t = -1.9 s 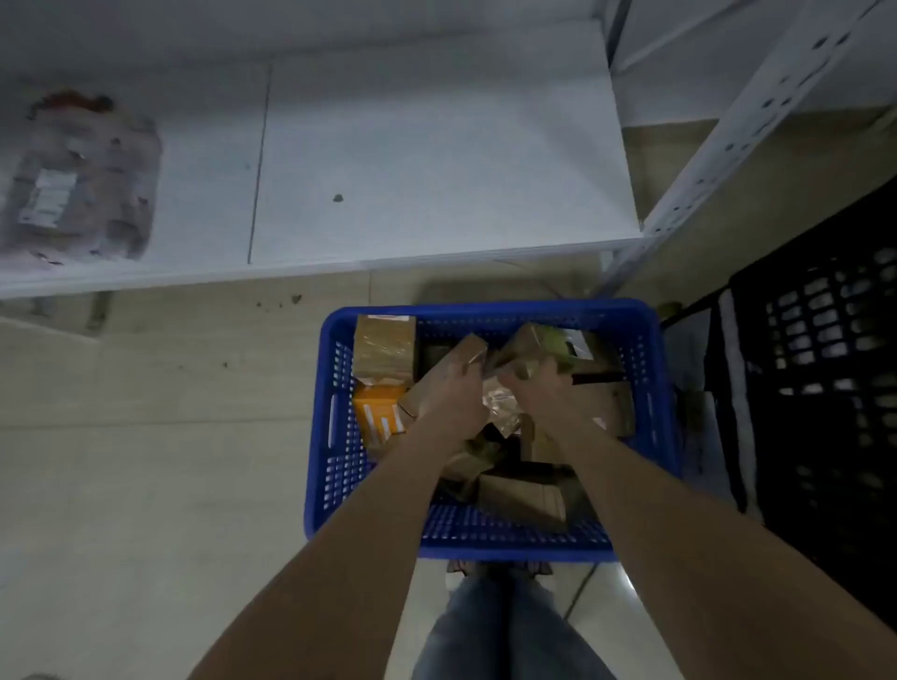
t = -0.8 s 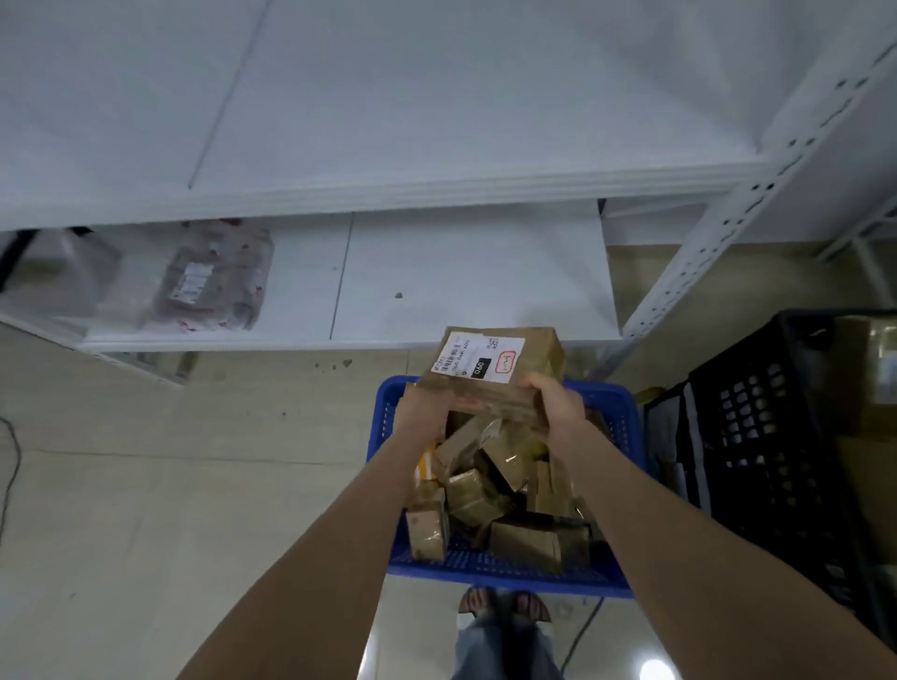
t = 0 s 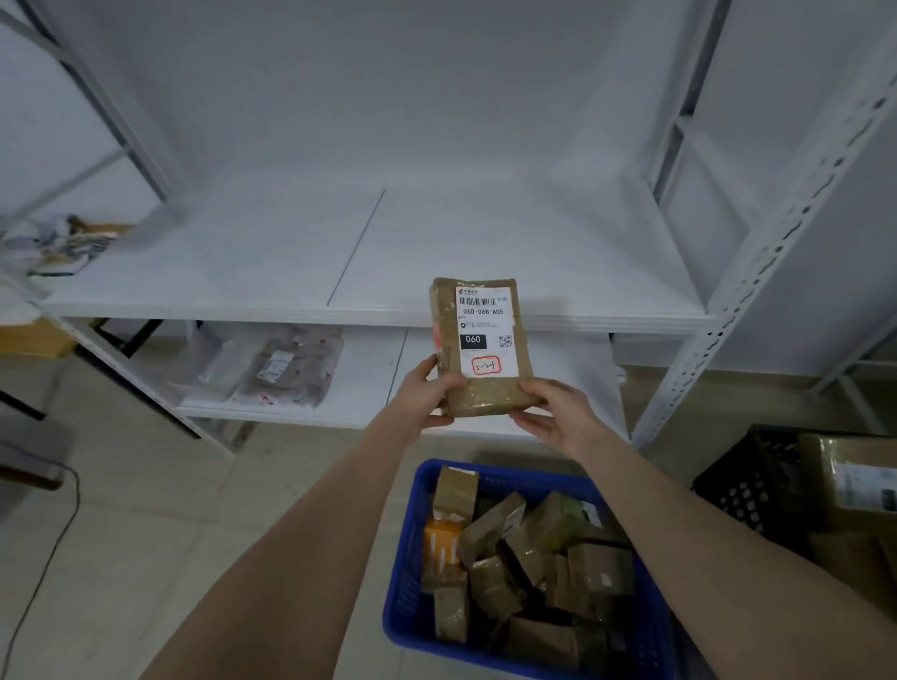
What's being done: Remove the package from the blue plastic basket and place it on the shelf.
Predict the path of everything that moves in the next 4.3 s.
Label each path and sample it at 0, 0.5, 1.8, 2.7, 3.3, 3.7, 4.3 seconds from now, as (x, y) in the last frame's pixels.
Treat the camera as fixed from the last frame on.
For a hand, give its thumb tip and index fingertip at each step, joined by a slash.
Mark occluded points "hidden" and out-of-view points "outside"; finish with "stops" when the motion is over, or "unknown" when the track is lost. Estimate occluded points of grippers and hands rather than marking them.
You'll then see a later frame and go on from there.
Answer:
tall brown box with 060 label: (481, 346) (470, 323) (172, 295) (73, 189) outside outside outside
left hand: (468, 379)/(446, 356) (440, 355)/(429, 344) (130, 332)/(151, 314) (66, 218)/(75, 204) outside outside outside
right hand: (517, 387)/(520, 385) (496, 374)/(506, 367) (200, 342)/(211, 337) (112, 241)/(141, 221) outside outside outside

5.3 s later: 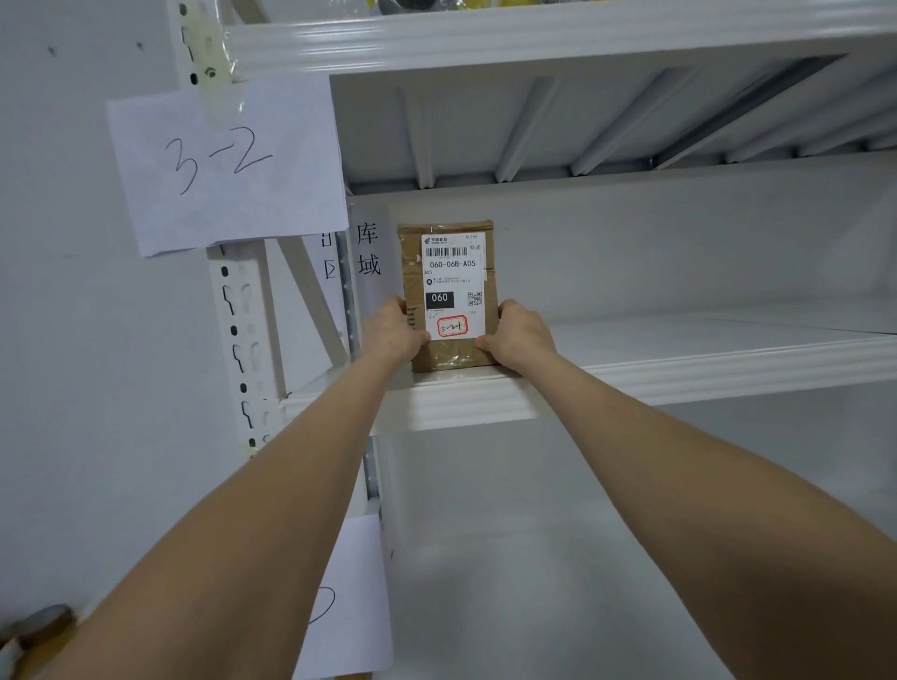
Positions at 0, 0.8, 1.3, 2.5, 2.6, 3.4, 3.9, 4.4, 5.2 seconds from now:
tall brown box with 060 label: (450, 296) (437, 312) stops
left hand: (429, 335)/(409, 312) (682, 431)/(689, 390) outside outside outside outside outside outside outside
right hand: (473, 337)/(494, 320) (749, 438)/(760, 396) outside outside outside outside outside outside outside

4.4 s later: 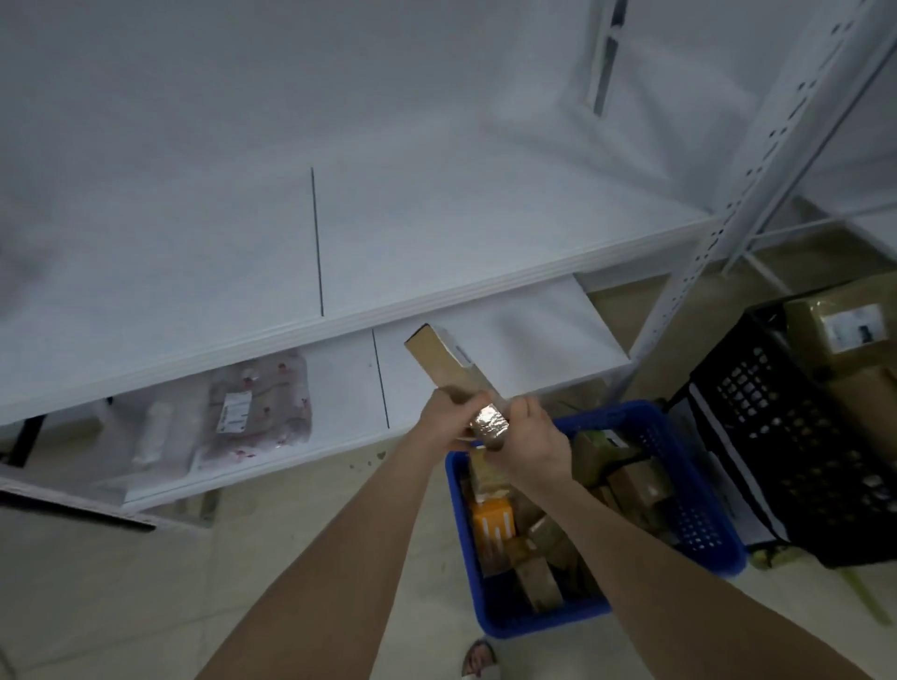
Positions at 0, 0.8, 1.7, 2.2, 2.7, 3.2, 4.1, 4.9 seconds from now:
flat brown box with 060 label: (455, 376) (428, 420) (391, 337) (407, 323) (389, 317) (253, 314) (169, 318) (194, 322)
left hand: (494, 392)/(474, 397) (378, 409)/(405, 379) (289, 370)/(282, 384) (288, 356)/(282, 348) (245, 361)/(251, 338) (89, 322)/(81, 319) outside (52, 315)/(77, 284)
right hand: (484, 450)/(506, 418) (481, 361)/(499, 323) (481, 320)/(485, 320) (515, 304)/(511, 300) (488, 294)/(487, 288) (293, 273)/(300, 271) (152, 280)/(169, 284) (165, 301)/(164, 285)

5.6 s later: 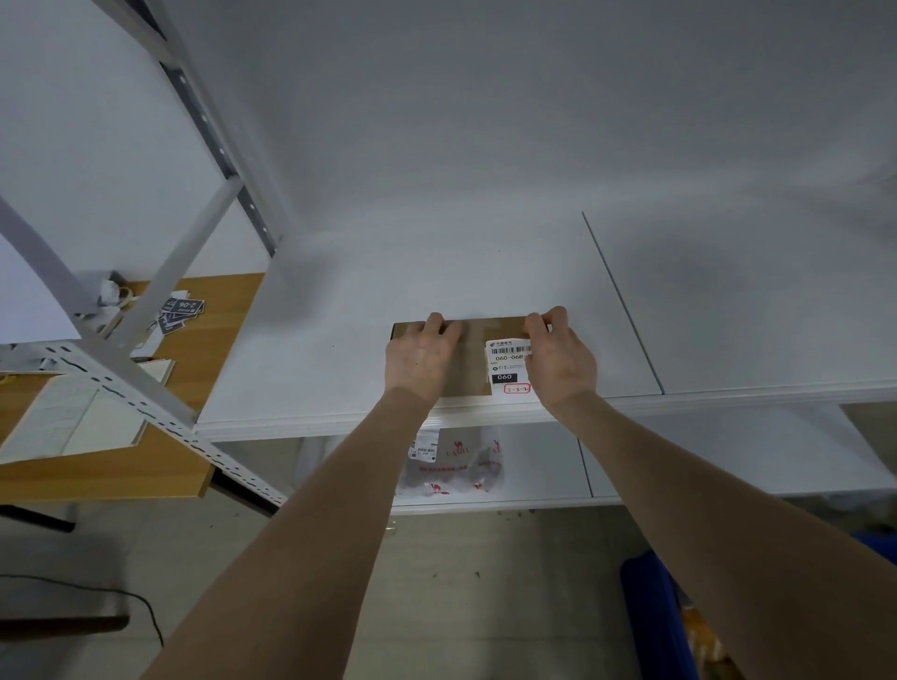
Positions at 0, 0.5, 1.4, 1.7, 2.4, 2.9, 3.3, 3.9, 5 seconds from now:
flat brown box with 060 label: (469, 358) (467, 341) (460, 325) stops
small taped brown box with 010 label: (717, 577) (717, 577) (717, 577) (717, 577) (717, 577) (717, 577) (715, 570) (743, 596) outside
left hand: (424, 355)/(449, 324) (420, 349)/(445, 313) (477, 331)/(488, 295) (594, 417)/(612, 382) outside (849, 639)/(833, 608) (764, 599)/(716, 568) (787, 604)/(767, 597) outside
right hand: (538, 360)/(533, 332) (530, 348)/(527, 316) (555, 353)/(555, 309) (658, 433)/(657, 392) outside outside (771, 599)/(772, 579) (795, 611)/(787, 606) outside

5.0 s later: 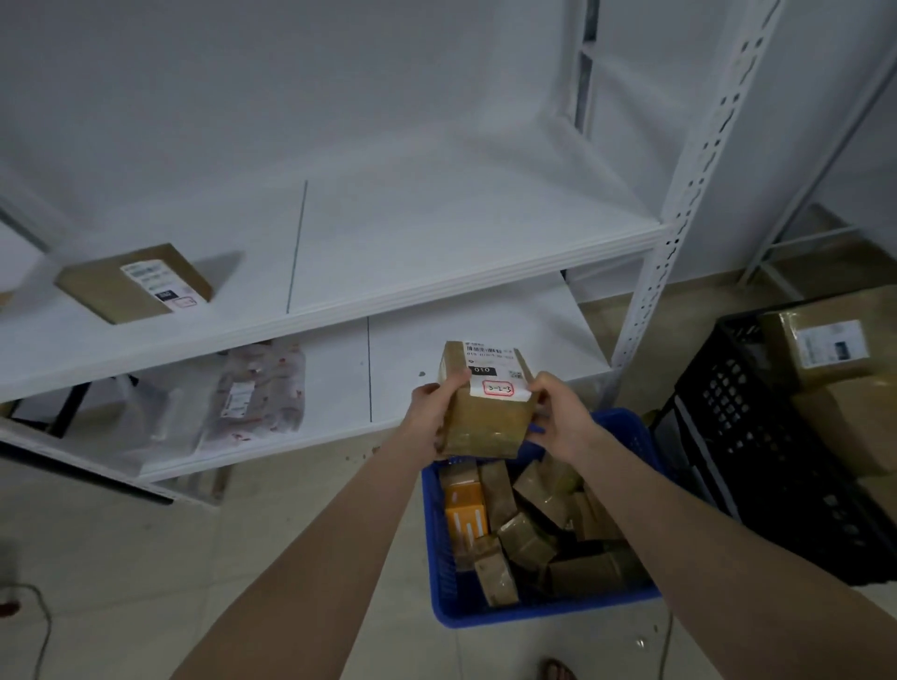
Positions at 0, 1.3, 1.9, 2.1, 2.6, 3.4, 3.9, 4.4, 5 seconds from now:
small taped brown box with 010 label: (485, 398) (346, 346) (315, 354) (304, 358) (247, 352) outside outside outside outside
left hand: (472, 369)/(452, 388) (297, 292)/(298, 287) (254, 313)/(258, 299) (243, 321)/(247, 302) (179, 319)/(186, 290) outside outside outside outside
right hand: (522, 392)/(515, 387) (381, 371)/(376, 364) (357, 384)/(364, 378) (346, 387)/(354, 381) (284, 383)/(295, 375) outside outside outside outside

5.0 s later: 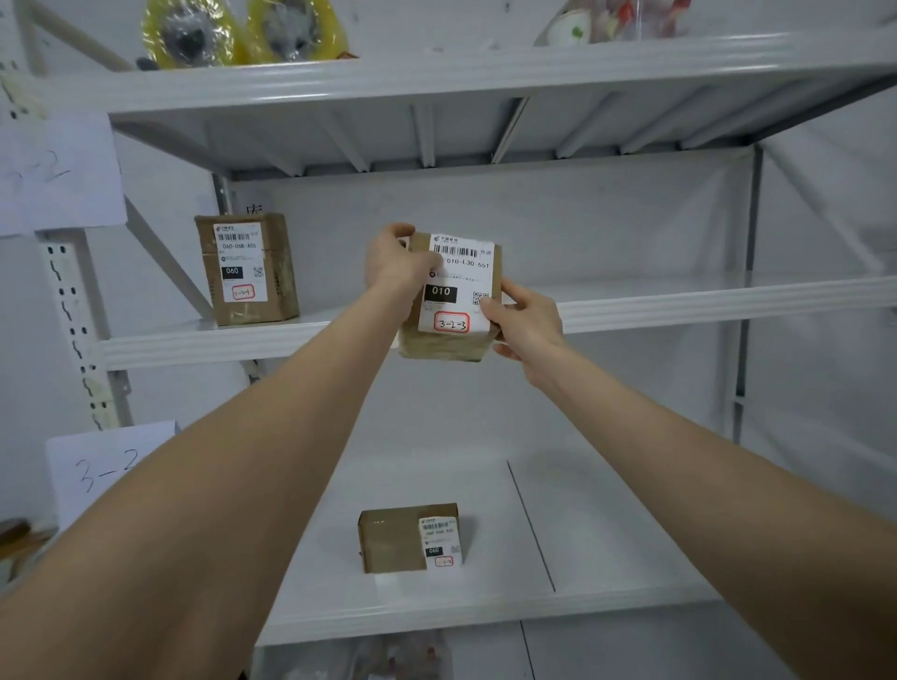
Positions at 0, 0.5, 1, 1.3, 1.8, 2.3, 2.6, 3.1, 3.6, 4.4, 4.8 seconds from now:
small taped brown box with 010 label: (451, 296) (442, 253) (403, 271) (398, 275) (402, 275) (401, 276) (401, 278) (403, 277) (402, 273) (420, 279) hidden
left hand: (435, 259)/(411, 228) (417, 234)/(410, 194) (384, 249)/(381, 223) (381, 252)/(376, 229) (391, 259)/(386, 228) (391, 270)/(388, 231) (389, 270)/(389, 233) (391, 270)/(391, 235) (387, 264)/(389, 227) (626, 419)/(650, 387) (797, 678)/(803, 640)
right hand: (483, 298)/(487, 274) (470, 271)/(471, 238) (431, 288)/(434, 263) (424, 287)/(433, 264) (417, 288)/(440, 253) (405, 280)/(409, 231) (406, 282)/(409, 234) (407, 282)/(410, 237) (425, 278)/(426, 233) (672, 440)/(666, 409) outside

